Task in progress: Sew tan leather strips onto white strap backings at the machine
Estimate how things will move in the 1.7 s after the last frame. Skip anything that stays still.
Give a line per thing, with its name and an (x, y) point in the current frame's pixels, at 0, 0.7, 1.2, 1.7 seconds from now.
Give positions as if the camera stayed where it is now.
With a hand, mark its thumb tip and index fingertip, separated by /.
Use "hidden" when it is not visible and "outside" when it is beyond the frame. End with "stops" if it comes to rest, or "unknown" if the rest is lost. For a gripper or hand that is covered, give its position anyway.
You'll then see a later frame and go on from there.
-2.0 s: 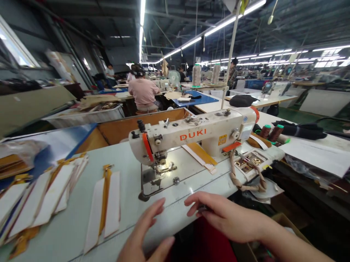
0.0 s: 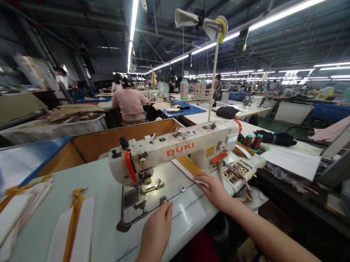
knotted beige fabric cord: (241, 191) (241, 191) (244, 242) hidden
right hand: (201, 185)/(192, 181) (229, 168)/(231, 166) (206, 192)/(212, 198) unknown

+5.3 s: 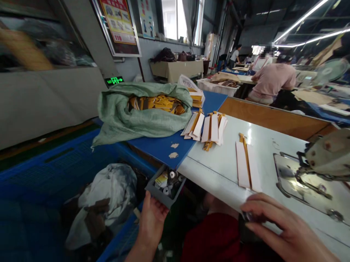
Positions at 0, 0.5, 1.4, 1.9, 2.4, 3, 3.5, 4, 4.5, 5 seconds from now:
small metal bobbin: (247, 216) (182, 192) (176, 197) (174, 199) (169, 211) hidden hidden hidden hidden hidden
grey drawer of bobbins: (166, 186) (162, 190) (154, 185) stops
left hand: (151, 193)/(161, 190) (148, 200)/(158, 196) unknown
right hand: (238, 218)/(229, 211) (186, 199)/(178, 192) (174, 206)/(176, 196) (176, 205)/(173, 197) (165, 221)/(166, 211) (167, 201)/(165, 199) (167, 202)/(168, 198) (162, 204)/(162, 201) (164, 203)/(159, 198) (157, 197)/(160, 188)

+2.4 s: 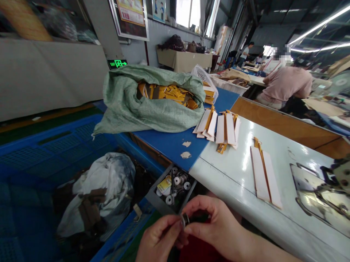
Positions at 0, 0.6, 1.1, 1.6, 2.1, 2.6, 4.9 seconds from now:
left hand: (184, 220)/(184, 228) (148, 205)/(145, 204) (151, 204)/(146, 206) (154, 204)/(148, 207) (154, 205)/(148, 207) (156, 205)/(149, 195) (144, 223)/(145, 221)
right hand: (183, 233)/(183, 221) (175, 203)/(173, 200) (175, 203)/(175, 199) (170, 205)/(169, 202) (173, 205)/(168, 199) (170, 201)/(171, 189) (158, 221)/(155, 210)

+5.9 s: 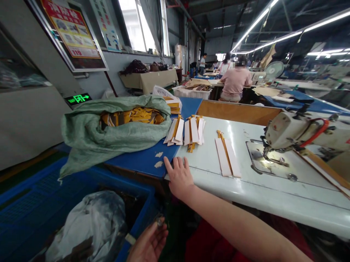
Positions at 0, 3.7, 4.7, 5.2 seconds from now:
metal bobbin with tan thread: (160, 221) (343, 203) (327, 200) (339, 199)
right hand: (170, 180)/(165, 157) outside/(339, 202) (338, 206)/(328, 198) outside/(338, 197)

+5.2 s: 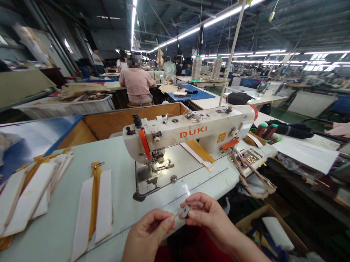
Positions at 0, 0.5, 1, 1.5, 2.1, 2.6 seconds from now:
metal bobbin with tan thread: (185, 212) (196, 208) (194, 204) (191, 206) stops
right hand: (189, 217)/(189, 203) (202, 209)/(195, 202) (199, 208)/(194, 198) (193, 200)/(192, 203) (196, 201)/(194, 208) (194, 203)/(192, 202)

